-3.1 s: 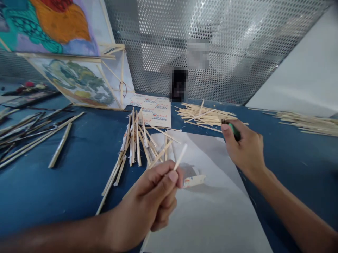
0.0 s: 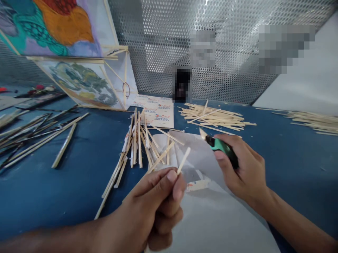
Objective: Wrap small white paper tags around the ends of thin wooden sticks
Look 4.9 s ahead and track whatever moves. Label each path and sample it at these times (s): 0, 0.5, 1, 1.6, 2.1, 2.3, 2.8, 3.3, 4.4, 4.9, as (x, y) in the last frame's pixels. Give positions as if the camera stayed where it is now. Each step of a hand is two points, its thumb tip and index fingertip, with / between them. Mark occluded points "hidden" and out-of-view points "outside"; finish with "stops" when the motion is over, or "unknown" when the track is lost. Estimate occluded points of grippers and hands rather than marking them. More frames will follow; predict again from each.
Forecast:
green and black utility knife: (224, 150) (213, 169) (214, 144) (225, 149) stops
small folded white printed paper: (197, 183) (197, 183) (197, 183) (191, 162) (190, 170) (216, 143) (217, 138) (210, 148) (215, 141) (206, 155)
thin wooden stick with red marks: (178, 172) (179, 177) (169, 170) (184, 172) (197, 168) (198, 174) (199, 165) stops
left hand: (180, 168)/(174, 195) (183, 170)/(175, 201) (176, 162)/(179, 175) (184, 175)/(188, 199) (192, 184)/(195, 206) (193, 183)/(190, 206) (191, 178)/(190, 202) (191, 176)/(185, 199) (189, 174)/(185, 196) (189, 174)/(185, 195)
right hand: (215, 155)/(214, 141) (205, 174)/(201, 158) (207, 150)/(204, 138) (204, 172)/(202, 174) (197, 166)/(198, 180) (208, 151)/(208, 160) (209, 148)/(210, 159) (213, 146)/(211, 157) (207, 146)/(209, 154) (207, 149)/(208, 156)

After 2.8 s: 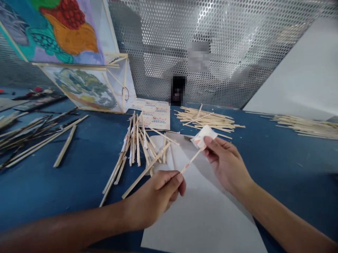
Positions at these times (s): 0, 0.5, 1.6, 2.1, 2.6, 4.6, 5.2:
small folded white printed paper: (204, 138) (199, 146) (202, 140) (195, 152) (187, 163) (264, 116) (197, 142)
thin wooden stick with red marks: (190, 162) (189, 165) (188, 162) (189, 163) (196, 159) (198, 158) (207, 161)
left hand: (183, 174)/(183, 195) (183, 172)/(178, 192) (182, 170)/(178, 190) (182, 170)/(178, 189) (182, 170)/(177, 189) (181, 175)/(177, 195) (171, 169)/(175, 171)
right hand: (199, 146)/(200, 157) (202, 145)/(201, 154) (197, 145)/(199, 152) (197, 147)/(198, 154) (193, 152)/(194, 160) (248, 112)/(257, 126) (248, 164)/(240, 139)

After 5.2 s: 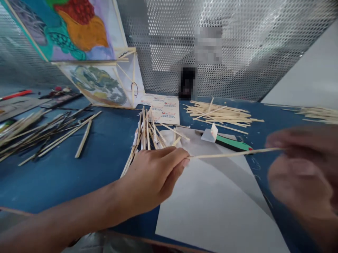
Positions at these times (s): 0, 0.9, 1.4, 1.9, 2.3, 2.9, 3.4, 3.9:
small folded white printed paper: (210, 134) (210, 134) (210, 134) (210, 134) (210, 134) (209, 135) (210, 146) (212, 142)
thin wooden stick with red marks: (224, 155) (183, 122) hidden hidden hidden hidden hidden hidden
wider flat wooden stick: (158, 163) (158, 163) (158, 163) (158, 163) (168, 147) (166, 161) (185, 163) (198, 155)
left hand: (183, 162)/(188, 164) (127, 147)/(135, 141) (112, 153)/(128, 140) (174, 149)/(166, 149) (166, 148)/(163, 151) (174, 151)/(176, 150) (190, 153)/(189, 153) (197, 155)/(179, 149)
right hand: (275, 159)/(266, 131) (232, 147)/(229, 135) (208, 159)/(201, 153) (219, 141)/(215, 141) (219, 140)/(216, 138) (209, 141)/(213, 123) (208, 165)/(222, 136) (203, 153)/(206, 142)

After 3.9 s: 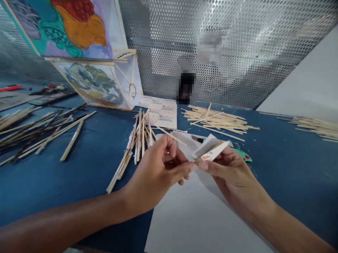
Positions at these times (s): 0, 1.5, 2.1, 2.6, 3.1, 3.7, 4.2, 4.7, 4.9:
small folded white printed paper: (210, 150) (213, 147) (208, 144) (206, 148) (198, 159) (202, 153) (215, 144) (201, 166) (201, 166)
wider flat wooden stick: (195, 163) (202, 158) (199, 158) (202, 162) (207, 158) (206, 160) (203, 161) (209, 153) (224, 158)
left hand: (194, 163)/(174, 156) (197, 168)/(192, 192) (195, 167)/(190, 187) (196, 171)/(190, 191) (196, 168)/(189, 190) (195, 169)/(189, 190) (194, 168)/(190, 188) (189, 179)/(194, 186) (191, 186)/(196, 191)
right hand: (200, 161)/(203, 149) (206, 148)/(206, 153) (201, 147)/(201, 149) (206, 143)/(213, 152) (206, 144)/(212, 154) (205, 143)/(212, 154) (218, 135)/(222, 144) (233, 148)/(218, 139) (222, 159)/(219, 166)

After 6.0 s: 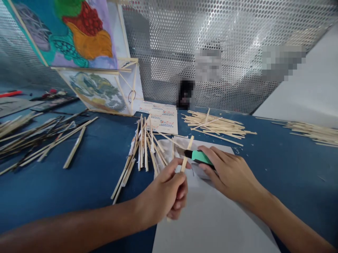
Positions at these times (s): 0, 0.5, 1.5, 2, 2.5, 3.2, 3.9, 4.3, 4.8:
green and black utility knife: (203, 158) (199, 163) (221, 137) (210, 112) (265, 122) (210, 149) (214, 151) (215, 149) (204, 151)
wider flat wooden stick: (183, 169) (179, 181) hidden hidden (194, 141) (195, 167) (202, 171) (184, 158) (180, 159)
left hand: (186, 174)/(188, 171) (186, 167)/(185, 174) unknown
right hand: (202, 166)/(199, 151) (196, 168)/(194, 157) (221, 137)/(221, 135) (195, 116)/(198, 108) (226, 112)/(232, 108) (206, 148)/(206, 141) (214, 167)/(210, 170) (213, 150)/(214, 145) (196, 157)/(202, 151)

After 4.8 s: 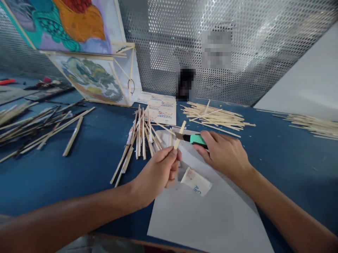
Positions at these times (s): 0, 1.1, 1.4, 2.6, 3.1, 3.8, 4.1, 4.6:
green and black utility knife: (200, 141) (203, 137) (209, 140) (224, 138) stops
small folded white printed paper: (196, 182) (196, 182) (196, 182) (196, 182) (196, 182) (193, 180) (195, 162) (200, 172)
wider flat wooden stick: (175, 148) (183, 137) (188, 151) (173, 140) (171, 143) (177, 144) (176, 153) (177, 151)
left hand: (179, 148)/(179, 158) (186, 143)/(186, 152) (191, 159)/(192, 175) (178, 146)/(177, 154) (179, 149)/(177, 156) (183, 151)/(185, 156) (190, 165)/(187, 163) (187, 163)/(182, 170)
right hand: (192, 146)/(198, 141) (209, 135)/(211, 138) (209, 133)/(216, 136) unknown

